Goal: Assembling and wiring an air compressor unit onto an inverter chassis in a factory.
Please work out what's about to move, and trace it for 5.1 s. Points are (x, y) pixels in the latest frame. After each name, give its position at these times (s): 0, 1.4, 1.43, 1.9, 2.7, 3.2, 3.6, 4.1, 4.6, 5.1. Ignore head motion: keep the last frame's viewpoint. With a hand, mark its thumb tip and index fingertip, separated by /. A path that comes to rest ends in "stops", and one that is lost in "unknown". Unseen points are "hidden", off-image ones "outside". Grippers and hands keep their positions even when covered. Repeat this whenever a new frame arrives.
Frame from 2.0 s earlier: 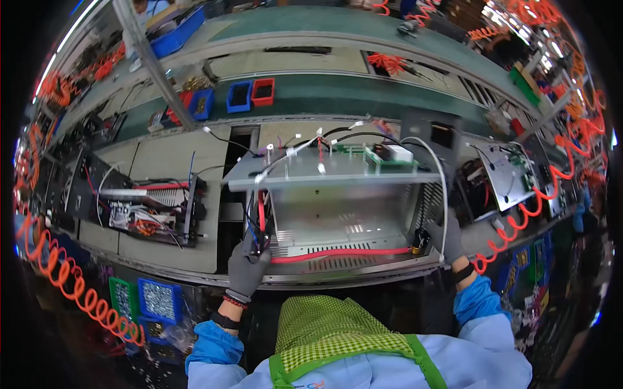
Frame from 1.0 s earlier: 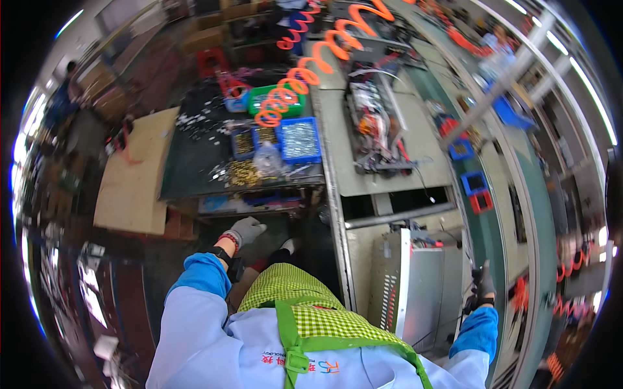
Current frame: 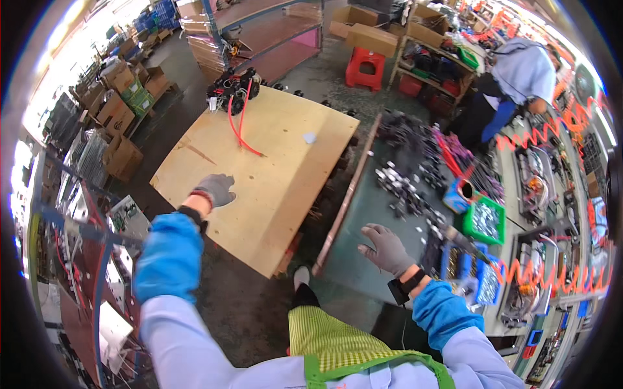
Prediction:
black twin-cylinder air compressor with red hose and white wires: (226, 95) (219, 109) (219, 112) (228, 192) (239, 214) (246, 219) (245, 221) (241, 218) (234, 228) (232, 234)
left hand: (234, 200)/(230, 188) (234, 181)/(238, 177) (235, 190)/(239, 185) (239, 332)/(243, 323) (240, 219)/(228, 222) (225, 223)/(228, 227) (227, 230)/(226, 228) (246, 220)/(238, 220) (233, 236)/(232, 232) (223, 254)/(222, 243)
right hand: (361, 249)/(364, 230) (343, 223)/(346, 214) (344, 223)/(346, 213) (271, 199)/(271, 184) (285, 178)/(287, 185) (251, 213)/(254, 203) (278, 201)/(281, 202) (278, 222)/(270, 213) (284, 202)/(286, 202) (340, 290)/(349, 286)

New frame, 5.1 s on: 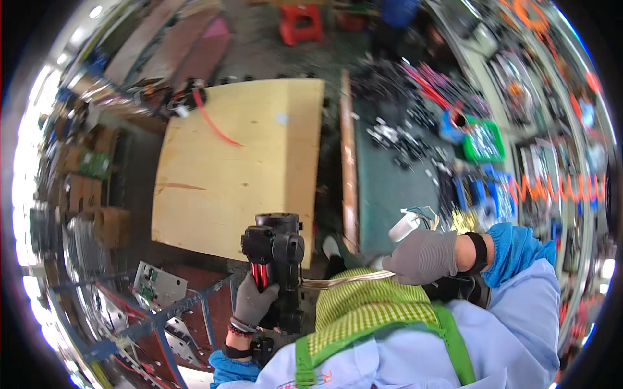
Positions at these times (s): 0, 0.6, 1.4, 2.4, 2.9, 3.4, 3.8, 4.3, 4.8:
black twin-cylinder air compressor with red hose and white wires: (276, 267) (404, 295) (409, 253) (415, 233) stops
pneumatic screwdriver on orange coiled hose: (470, 174) (470, 174) (470, 174) (470, 174) (456, 174) (481, 193) (473, 277) (433, 320) (427, 296)
pair of small black rubber feet: hidden hidden hidden (401, 170) (395, 156) (425, 169) (444, 220) (434, 286) (431, 260)
left hand: (276, 287)/(268, 276) (394, 299)/(389, 286) (401, 246)/(398, 245) (397, 176)/(402, 164) (393, 160)/(397, 153) (410, 157)/(424, 154) (445, 198)/(450, 206) (443, 270)/(443, 274) (439, 254)/(437, 259)
right hand: (400, 278)/(403, 269) (452, 345)/(451, 340) (470, 312)/(469, 312) (455, 195)/(451, 179) (475, 186)/(471, 167) (489, 213)/(492, 191) (471, 308)/(474, 283) (429, 347)/(437, 330) (424, 320)/(431, 307)

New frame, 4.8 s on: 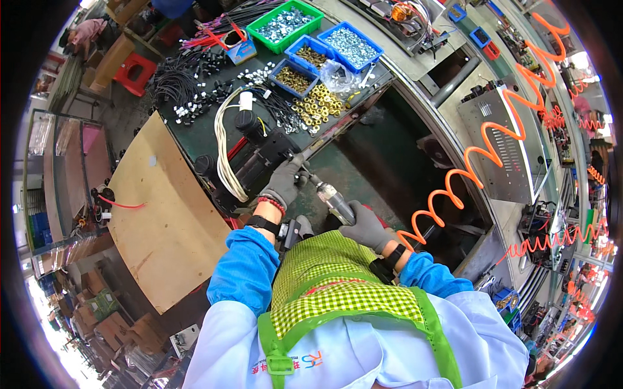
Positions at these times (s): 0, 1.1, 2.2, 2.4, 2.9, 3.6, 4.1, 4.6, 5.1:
pneumatic screwdriver on orange coiled hose: (334, 201) (334, 199) (354, 219) (344, 216) (334, 205) (328, 197) (367, 207) (376, 195) (353, 187)
pair of small black rubber feet: (296, 167) (301, 166) (306, 191) (309, 191) (298, 164) (295, 157) stops
left hand: (300, 156)/(304, 161) (297, 159)/(303, 158) (309, 177)/(313, 183) (308, 174)/(312, 180) (302, 165)/(306, 170) (298, 167)/(304, 167) (300, 169)/(303, 170) (219, 141)/(224, 131) (210, 126)/(206, 114)
right hand: (343, 229)/(346, 208) (337, 222)/(346, 212) (361, 239)/(366, 227) (350, 236)/(357, 226) (337, 222)/(345, 216) (332, 213)/(338, 209) (372, 225)/(379, 217) (375, 214)/(383, 207) (347, 211)/(360, 209)

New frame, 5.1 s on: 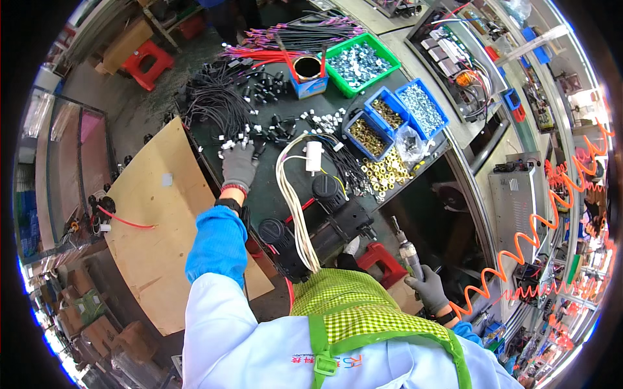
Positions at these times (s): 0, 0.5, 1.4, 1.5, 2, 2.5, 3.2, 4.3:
pneumatic screwdriver on orange coiled hose: (410, 257) (423, 251) (367, 336) (365, 336) (349, 328) (344, 332) (356, 336) (344, 318)
pair of small black rubber feet: hidden (230, 169) (332, 348) (331, 346) (317, 318) (316, 317) (315, 321) (315, 297)
left hand: (256, 163)/(253, 147) (237, 161)/(235, 158) (302, 287)/(317, 280) (304, 286)/(317, 280) (311, 271)/(321, 275) (311, 271)/(316, 277) (306, 274)/(310, 274) (312, 266)/(316, 265)
right hand: (407, 280)/(413, 276) (419, 272)/(423, 265) (370, 334)/(373, 315) (368, 334)/(371, 316) (348, 328)/(355, 312) (344, 328)/(349, 318) (357, 338)/(364, 324) (341, 320)/(349, 309)

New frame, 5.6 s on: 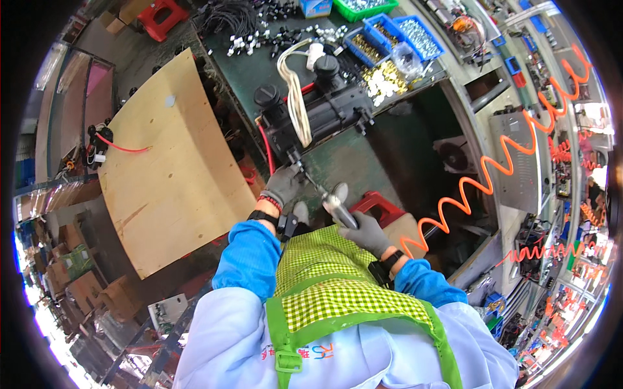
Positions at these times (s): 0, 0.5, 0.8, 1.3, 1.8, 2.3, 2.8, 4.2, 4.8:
black twin-cylinder air compressor with red hose and white wires: (313, 107) (313, 107) (313, 107) (313, 107) (313, 107) (313, 107) (315, 123) (319, 124) (475, 132)
pneumatic screwdriver on orange coiled hose: (339, 211) (435, 83) (388, 20) (380, 5) stops
left hand: (295, 167)/(301, 162) (305, 186)/(307, 181) (290, 199)/(285, 197) (304, 125)/(287, 121) (326, 126)/(316, 118) (301, 131)/(284, 118) (266, 163)/(265, 152) (261, 166)/(263, 155) (334, 23)/(418, 49)
right hand: (342, 232)/(350, 224) (442, 99)/(448, 90) (401, 27)/(403, 19) (369, 20)/outside (341, 55)/(341, 50) (412, 141)/(413, 151) (379, 112)/(368, 105) (366, 110)/(353, 126) (502, 144)/(480, 113)

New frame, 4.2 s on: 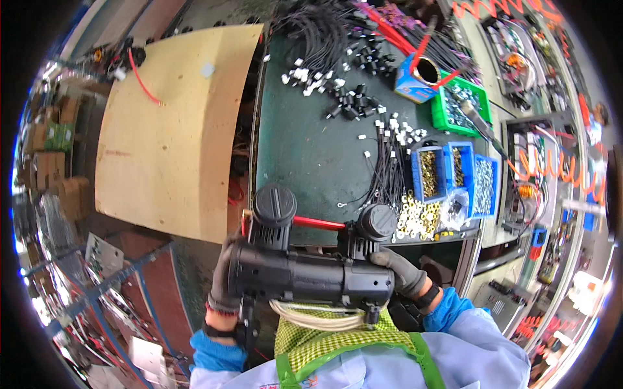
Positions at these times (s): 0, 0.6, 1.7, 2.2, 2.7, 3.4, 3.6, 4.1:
black twin-cylinder air compressor with red hose and white wires: (313, 263) (423, 388) (503, 378) (511, 366) (504, 347) (489, 339) stops
left hand: (235, 250)/(244, 234) (381, 379)/(457, 344) (548, 340)/(523, 350) (535, 332)/(525, 339) (527, 316)/(518, 318) (509, 310)/(499, 316) stops
right hand: (374, 257)/(353, 255) (459, 374)/(468, 339) outside/(486, 380) (497, 380)/(496, 374) (493, 360)/(490, 357) (486, 352)/(476, 349) stops

